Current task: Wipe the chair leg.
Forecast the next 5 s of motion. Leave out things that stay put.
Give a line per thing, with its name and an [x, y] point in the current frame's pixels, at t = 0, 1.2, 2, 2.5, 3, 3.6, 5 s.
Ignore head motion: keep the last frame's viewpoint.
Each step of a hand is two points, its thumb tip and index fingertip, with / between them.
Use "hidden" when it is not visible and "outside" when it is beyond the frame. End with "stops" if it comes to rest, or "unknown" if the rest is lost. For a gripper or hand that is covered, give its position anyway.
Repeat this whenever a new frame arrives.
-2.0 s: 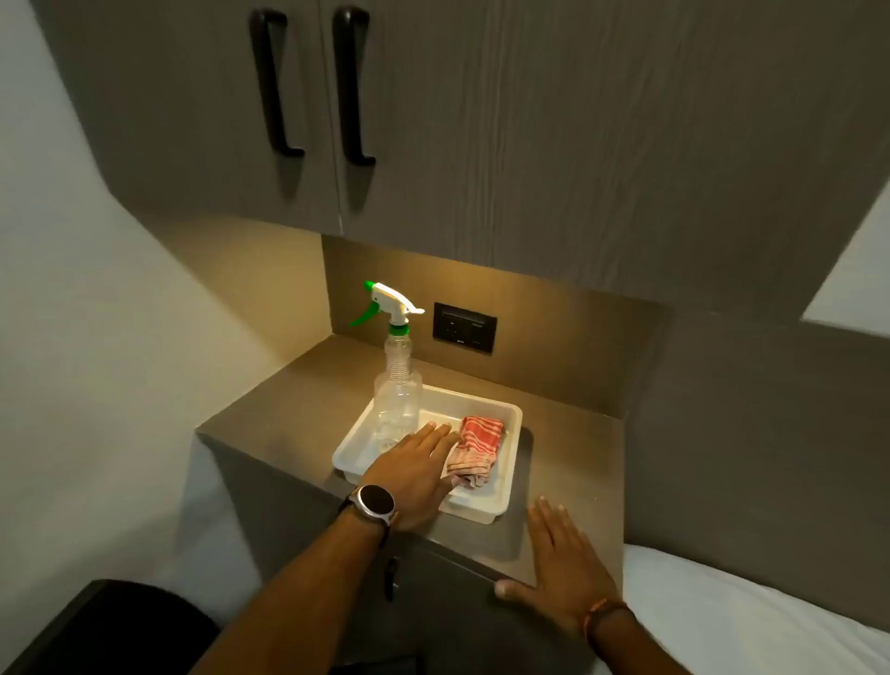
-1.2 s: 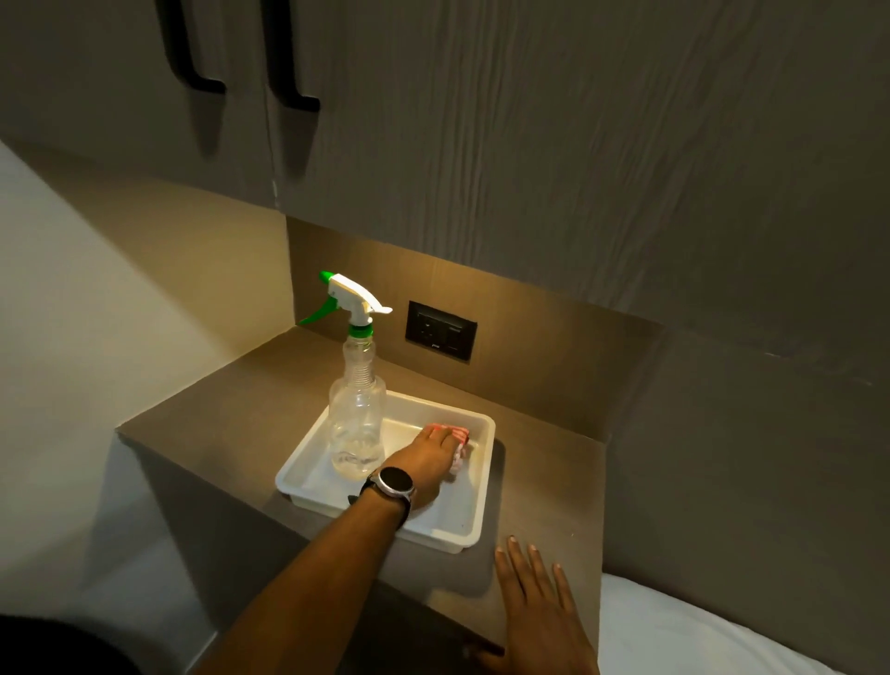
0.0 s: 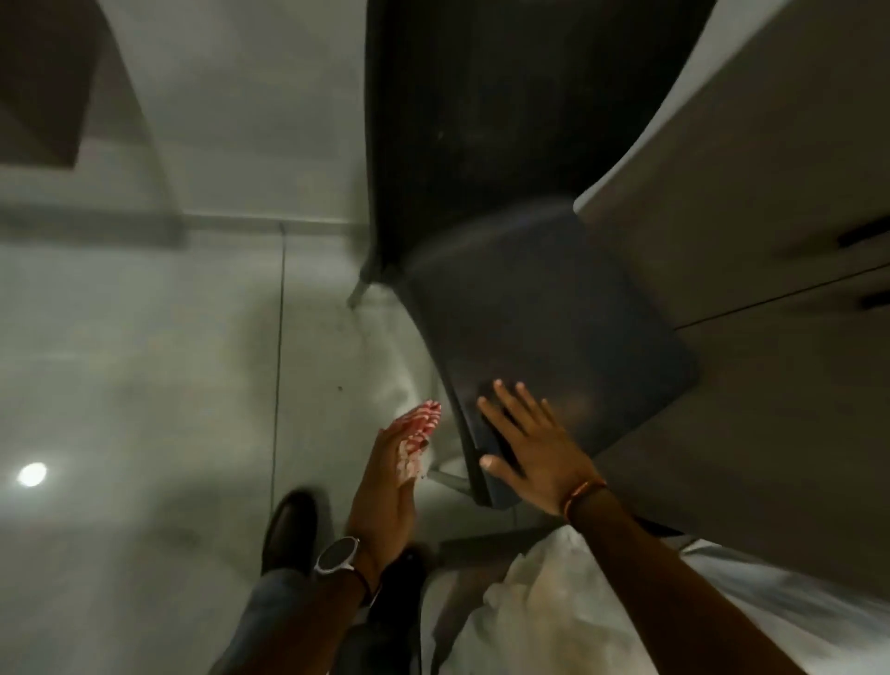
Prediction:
red and white striped cloth: [417, 433] [437, 464] [444, 466] [458, 469] [443, 468] [467, 492] [383, 421]
left hand: [420, 460]/[423, 414] [431, 467]/[438, 455] [435, 471]/[448, 470] [458, 480]/[459, 464] [436, 474]/[446, 471] [471, 492]/[471, 470] [372, 428]/[388, 418]
right hand: [485, 456]/[485, 396] [477, 450]/[483, 396] [477, 450]/[481, 398] [478, 448]/[483, 397] [479, 448]/[482, 397] [479, 446]/[483, 398] [441, 381]/[446, 328]

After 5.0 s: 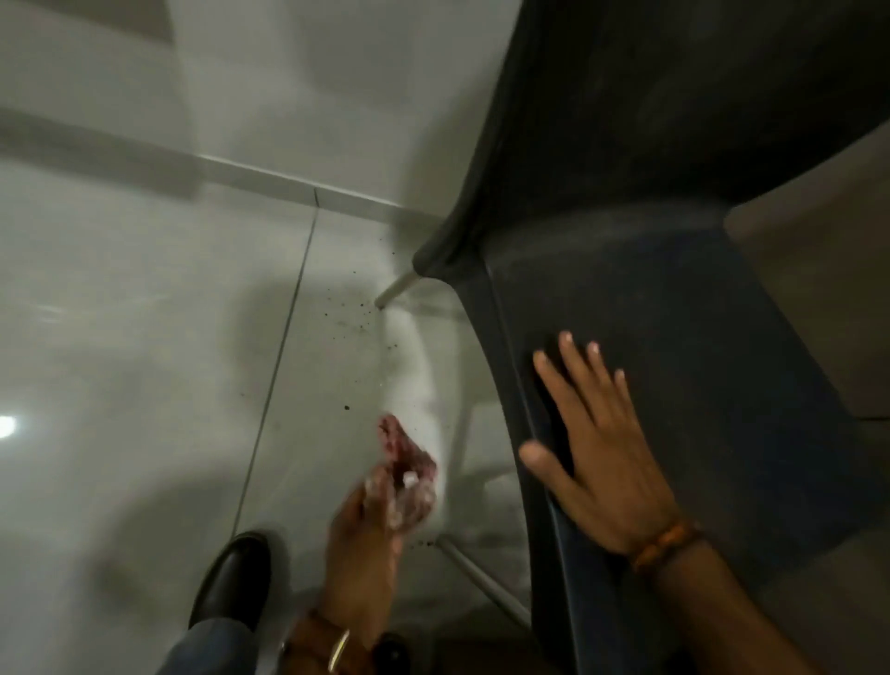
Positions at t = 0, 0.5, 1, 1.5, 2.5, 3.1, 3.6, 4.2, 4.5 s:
red and white striped cloth: [407, 470] [418, 248] [387, 277] [415, 231] [403, 240] [389, 269] [388, 269] [409, 244] [406, 255]
left hand: [391, 479]/[416, 467] [401, 261]/[413, 239] [378, 280]/[398, 285] [406, 262]/[413, 243] [398, 267]/[393, 248] [381, 280]/[390, 272] [390, 278]/[401, 251] [400, 243]/[414, 229] [394, 264]/[406, 253]
right hand: [527, 436]/[542, 351] [478, 329]/[509, 265] [469, 327]/[501, 254] [472, 322]/[502, 255] [464, 329]/[497, 255] [468, 331]/[504, 256] [465, 328]/[500, 254] [471, 325]/[503, 256] [473, 328]/[505, 259]

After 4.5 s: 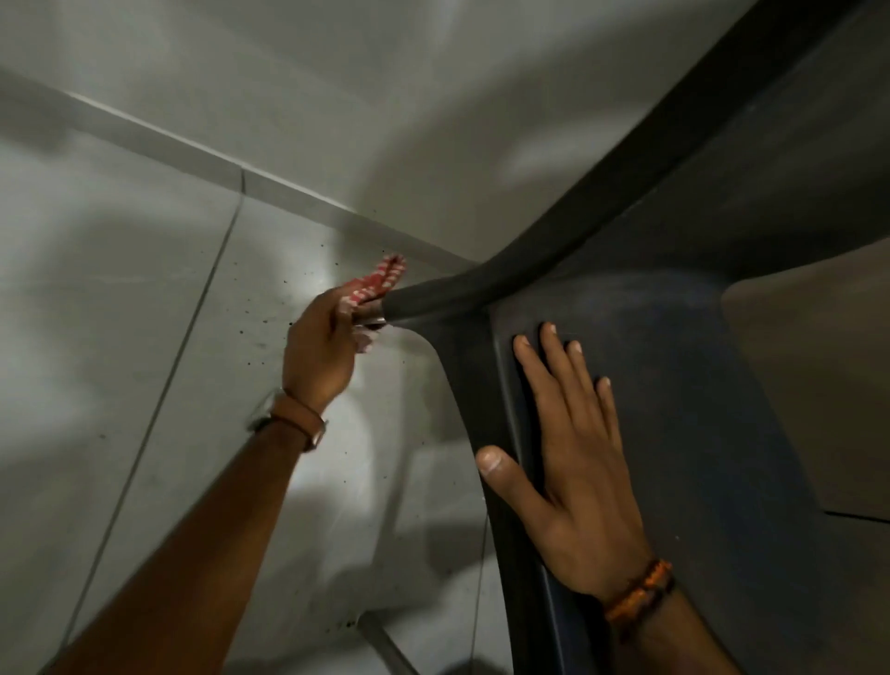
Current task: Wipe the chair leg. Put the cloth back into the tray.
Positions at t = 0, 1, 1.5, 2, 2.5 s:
right hand: [486, 439]/[523, 334] [484, 439]/[524, 339] outside unknown

